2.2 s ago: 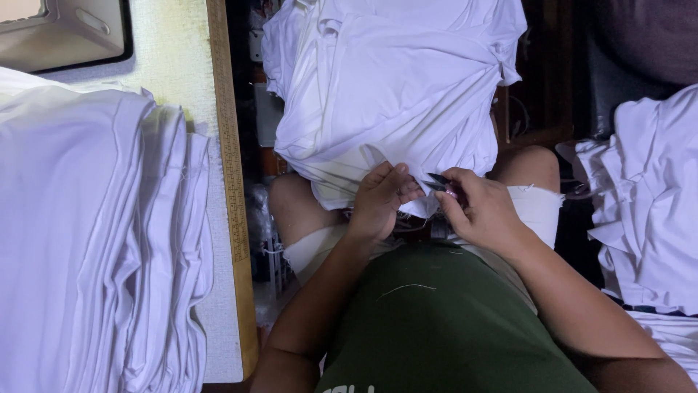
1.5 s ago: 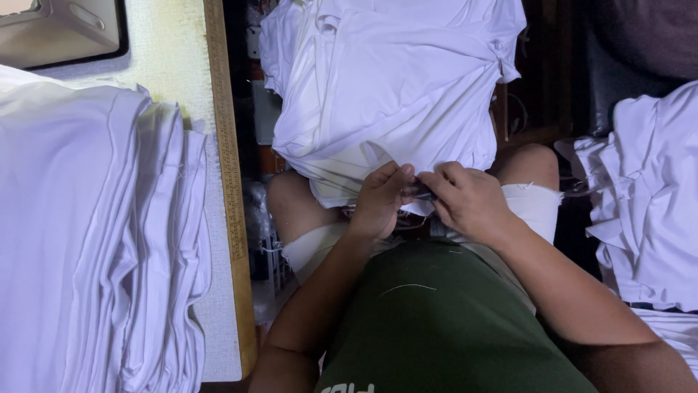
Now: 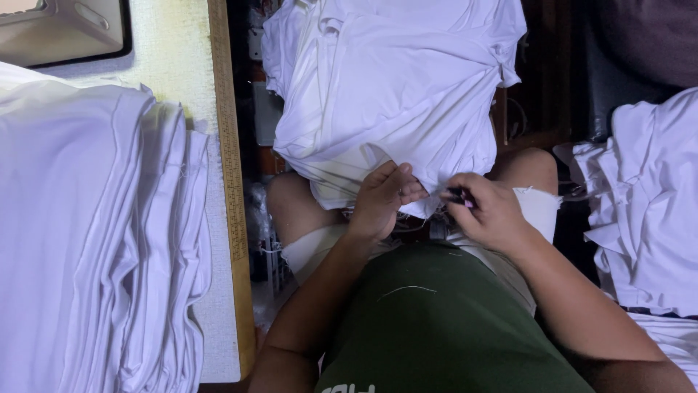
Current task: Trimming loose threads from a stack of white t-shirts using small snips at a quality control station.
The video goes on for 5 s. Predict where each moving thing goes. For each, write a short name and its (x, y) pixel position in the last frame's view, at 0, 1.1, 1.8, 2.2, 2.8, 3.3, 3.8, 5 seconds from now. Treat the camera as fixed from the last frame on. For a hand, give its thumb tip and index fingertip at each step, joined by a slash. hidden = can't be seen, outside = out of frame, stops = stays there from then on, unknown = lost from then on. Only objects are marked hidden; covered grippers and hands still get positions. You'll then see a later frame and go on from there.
pink-handled thread snips: (457, 196) (464, 177) (467, 178) (465, 178) (458, 208) (483, 176) (484, 164) (486, 171)
left hand: (408, 164)/(409, 180) (438, 186)/(437, 173) (439, 187)/(436, 181) (429, 173)/(435, 175) (430, 178)/(440, 182) (439, 187)/(446, 187) (441, 207)/(423, 195) (443, 183)/(436, 176)
right hand: (443, 199)/(445, 181) (447, 172)/(444, 176) (453, 175)/(449, 176) (450, 176)/(451, 178) (458, 184)/(445, 211) (462, 172)/(463, 180) (468, 161)/(470, 173) (466, 169)/(463, 178)

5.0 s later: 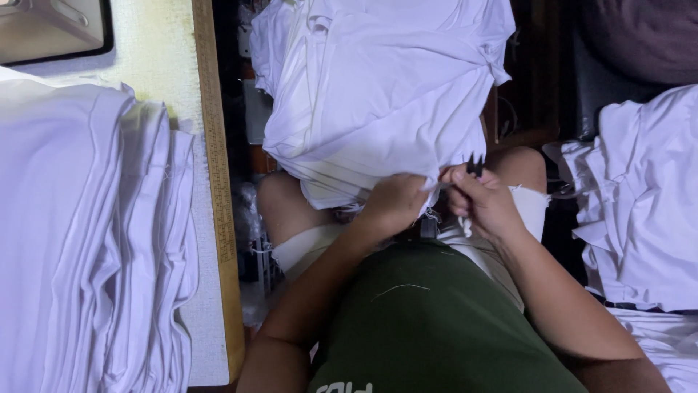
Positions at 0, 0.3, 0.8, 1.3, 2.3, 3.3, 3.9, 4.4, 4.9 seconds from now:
pink-handled thread snips: (473, 172) (419, 194) (421, 173) (406, 167) (414, 201) (436, 195) (425, 200) (415, 203) (440, 200)
white t-shirt: (390, 109) (389, 72) (383, 72) stops
white t-shirt: hidden (399, 152) (394, 146) (384, 146) stops
left hand: (431, 184)/(424, 177) (347, 46)/(316, 9) (403, 195)/(404, 197) (416, 206)/(407, 208) (397, 188)/(387, 215) (392, 183)/(392, 202) (395, 182)/(392, 205) (399, 182)/(393, 206) (387, 180)/(384, 200)
right hand: (454, 170)/(451, 180) (411, 196)/(411, 186) (410, 181)/(414, 178) (398, 174)/(399, 168) (418, 206)/(414, 191) (430, 205)/(432, 182) (417, 217)/(420, 213) (418, 213)/(408, 192) (434, 212)/(439, 187)

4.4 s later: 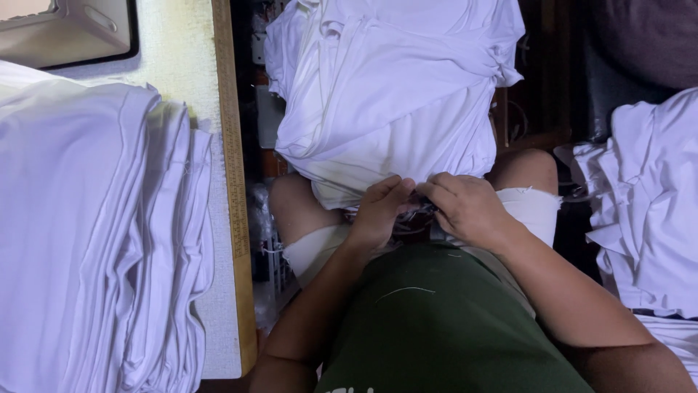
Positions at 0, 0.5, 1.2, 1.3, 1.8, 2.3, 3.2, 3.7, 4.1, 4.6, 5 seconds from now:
pink-handled thread snips: (428, 198) (452, 194) (447, 191) (446, 190) (443, 188) (437, 185) (440, 211) (438, 184) (447, 184) (456, 172) (458, 171)
left hand: (411, 176)/(406, 199) (400, 174)/(396, 194) (406, 176)/(404, 195) (406, 175)/(403, 194) (403, 172)/(403, 190) (406, 174)/(406, 192) (408, 176)/(403, 197) (408, 171)/(408, 189) (422, 187)/(421, 192) (419, 183)/(427, 170) (437, 190)/(437, 178)
right hand: (430, 207)/(420, 186) (447, 206)/(451, 181) (435, 226)/(437, 220) (442, 241)/(441, 235) (437, 197)/(441, 176) (432, 194)/(435, 177) (431, 213)/(424, 203) (435, 190)/(436, 175) (433, 187)/(435, 175) (439, 176)/(434, 180) (442, 173)/(439, 178)

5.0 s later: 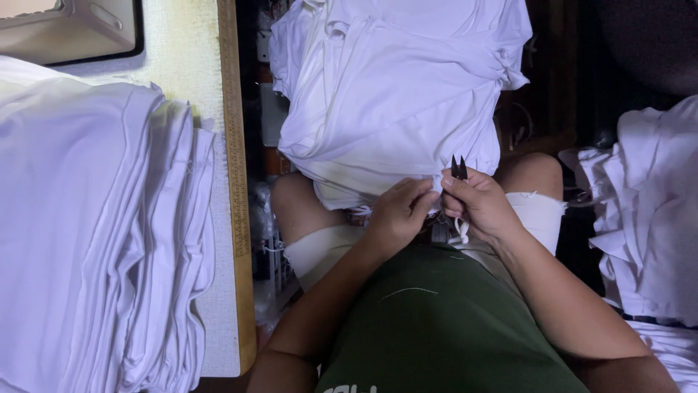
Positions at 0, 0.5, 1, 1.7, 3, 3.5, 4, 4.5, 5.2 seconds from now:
pink-handled thread snips: (459, 176) (465, 179) (452, 210) (468, 170) (426, 189) (430, 167) (468, 167) (436, 193) (456, 185)
white t-shirt: (406, 140) (409, 137) (405, 139) (399, 142) (394, 94) (397, 77) stops
white t-shirt: hidden hidden hidden hidden (407, 162) (399, 147) (403, 141) stops
left hand: (437, 194)/(437, 182) (427, 179)/(433, 178) (426, 188)/(433, 182) (424, 226)/(395, 241) (374, 143)/(369, 154) (424, 198)/(417, 199) (414, 172)/(414, 181) (419, 178)/(416, 190) (400, 170)/(406, 179)
right hand: (442, 177)/(440, 182) (458, 175)/(446, 186) (447, 194)/(446, 210) (450, 172)/(450, 175) (426, 195)/(426, 185) (420, 173)/(419, 175) (451, 168)/(449, 171) (435, 196)/(432, 187) (438, 182)/(431, 178)

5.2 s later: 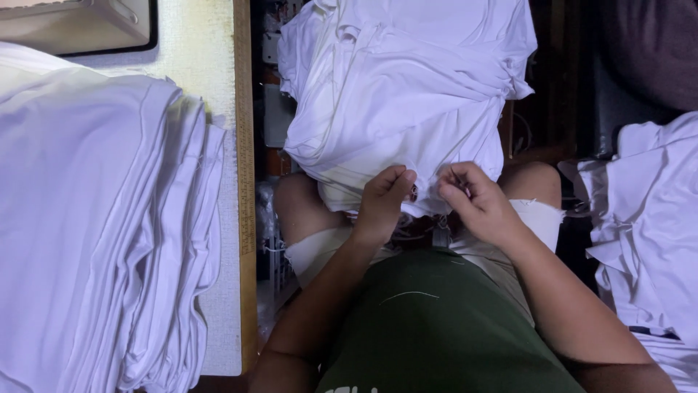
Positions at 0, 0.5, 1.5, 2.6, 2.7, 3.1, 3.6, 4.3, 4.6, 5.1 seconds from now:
pink-handled thread snips: (464, 188) (445, 190) (437, 193) (447, 195) (446, 195) (442, 243) (443, 231) (454, 173) (460, 172) (464, 175)
left hand: (409, 171)/(413, 180) (406, 170)/(412, 177) (410, 173)/(414, 179) (406, 173)/(410, 181) (406, 174)/(411, 181) (405, 170)/(412, 176) (405, 169)/(412, 174) (425, 187)/(429, 164) (429, 190)/(430, 176) (423, 183)/(429, 188)
right hand: (446, 184)/(439, 180) (439, 196)/(441, 181) (437, 196)/(428, 184) (437, 204)/(443, 183) (437, 202)/(442, 182) (442, 251)/(438, 235) (431, 228)/(431, 222) (437, 180)/(438, 182) (444, 176)/(441, 178) (449, 177)/(447, 178)

